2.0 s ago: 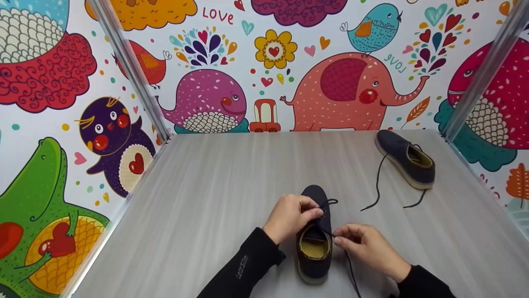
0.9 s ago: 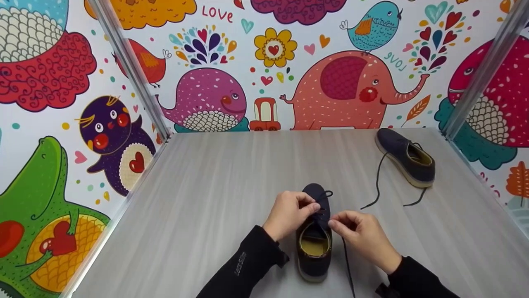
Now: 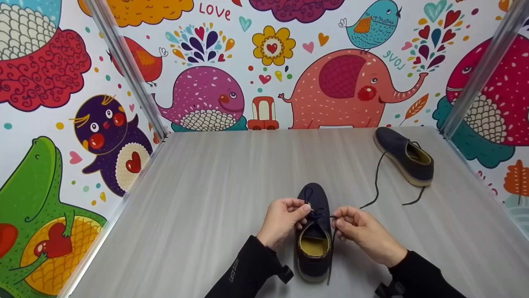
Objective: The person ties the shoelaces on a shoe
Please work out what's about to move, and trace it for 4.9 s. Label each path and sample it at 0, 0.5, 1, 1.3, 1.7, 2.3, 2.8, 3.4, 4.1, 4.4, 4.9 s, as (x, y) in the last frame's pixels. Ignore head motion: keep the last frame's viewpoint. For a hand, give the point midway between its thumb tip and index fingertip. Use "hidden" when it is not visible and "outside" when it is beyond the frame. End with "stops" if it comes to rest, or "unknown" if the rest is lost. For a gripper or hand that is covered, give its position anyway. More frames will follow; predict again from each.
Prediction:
right hand: (332, 225) (329, 221) (326, 217) (321, 218) (316, 222) (312, 219) (314, 222) (317, 223) (318, 218) (330, 205) (328, 205)

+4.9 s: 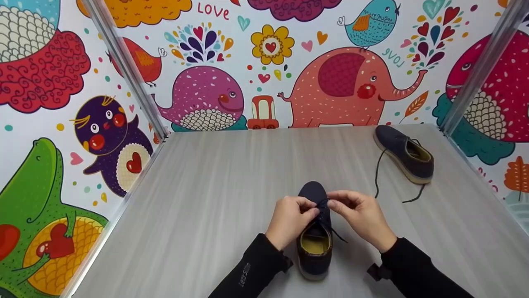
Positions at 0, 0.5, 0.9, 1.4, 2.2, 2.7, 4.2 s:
left hand: (318, 212) (304, 207) (312, 215) (306, 215) (294, 213) (295, 212) (297, 217)
right hand: (328, 203) (332, 208) (333, 210) (333, 212) (337, 220) (338, 215) (337, 215)

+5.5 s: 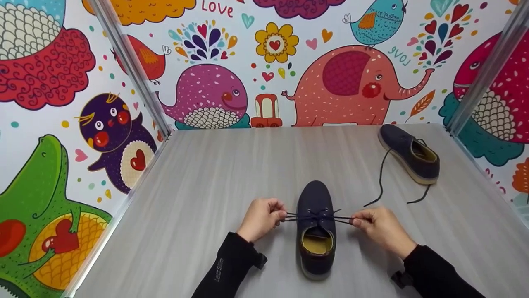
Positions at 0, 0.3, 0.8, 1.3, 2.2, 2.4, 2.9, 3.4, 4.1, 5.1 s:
left hand: (286, 219) (288, 215) (292, 221) (287, 221) (292, 229) (291, 222) (292, 222) (300, 221) (304, 221) (295, 215)
right hand: (350, 227) (346, 227) (340, 229) (347, 228) (339, 214) (341, 213) (342, 211) (347, 209) (344, 213) (347, 229)

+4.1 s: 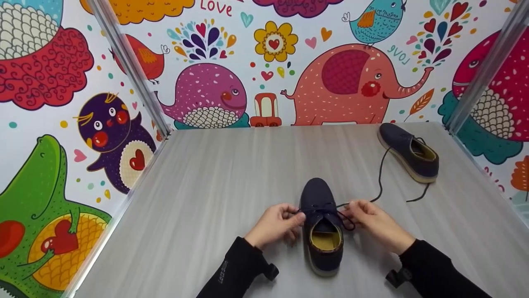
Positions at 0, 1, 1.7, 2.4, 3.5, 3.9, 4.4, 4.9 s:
navy lace-up shoe: (322, 227) (321, 227) (321, 226) (322, 227) (295, 187) (274, 165) stops
left hand: (304, 220) (295, 214) (296, 214) (310, 227) (283, 183) (262, 160) (260, 166) (272, 195)
right hand: (344, 212) (347, 227) (345, 231) (342, 235) (346, 234) (348, 232) (356, 225) (396, 190)

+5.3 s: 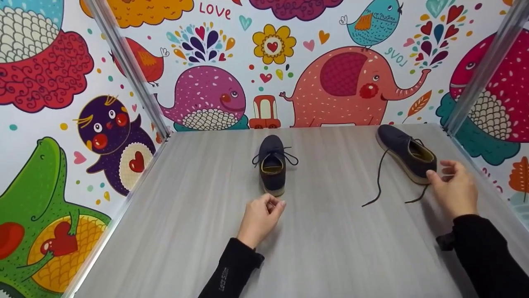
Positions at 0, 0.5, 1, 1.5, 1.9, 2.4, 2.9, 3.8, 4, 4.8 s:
navy lace-up shoe: (408, 153) (406, 153) (405, 152) (403, 154) (395, 160) (360, 178) (326, 215) (319, 230) stops
left hand: (282, 208) (283, 210) (284, 210) (284, 210) (285, 211) (285, 211) (289, 213) (307, 218) (306, 220) (303, 214)
right hand: (433, 171) (431, 162) (425, 166) (419, 170) (404, 176) (363, 202) (327, 249) (331, 214) (330, 215) (333, 218)

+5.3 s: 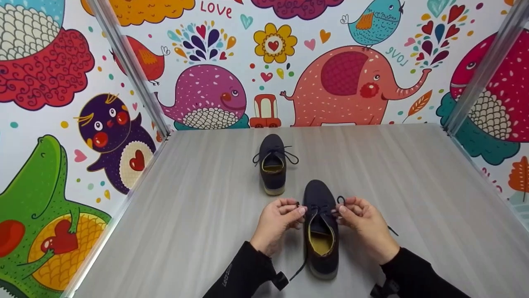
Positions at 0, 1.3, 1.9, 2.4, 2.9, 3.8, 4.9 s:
navy lace-up shoe: (321, 229) (326, 237) (327, 237) (328, 239) (327, 237) (327, 232) (326, 232)
left hand: (300, 210) (313, 208) (330, 208) (343, 213) (333, 209) (329, 200) (321, 201)
right hand: (342, 209) (359, 201) (359, 197) (348, 192) (340, 200) (355, 203) (352, 209)

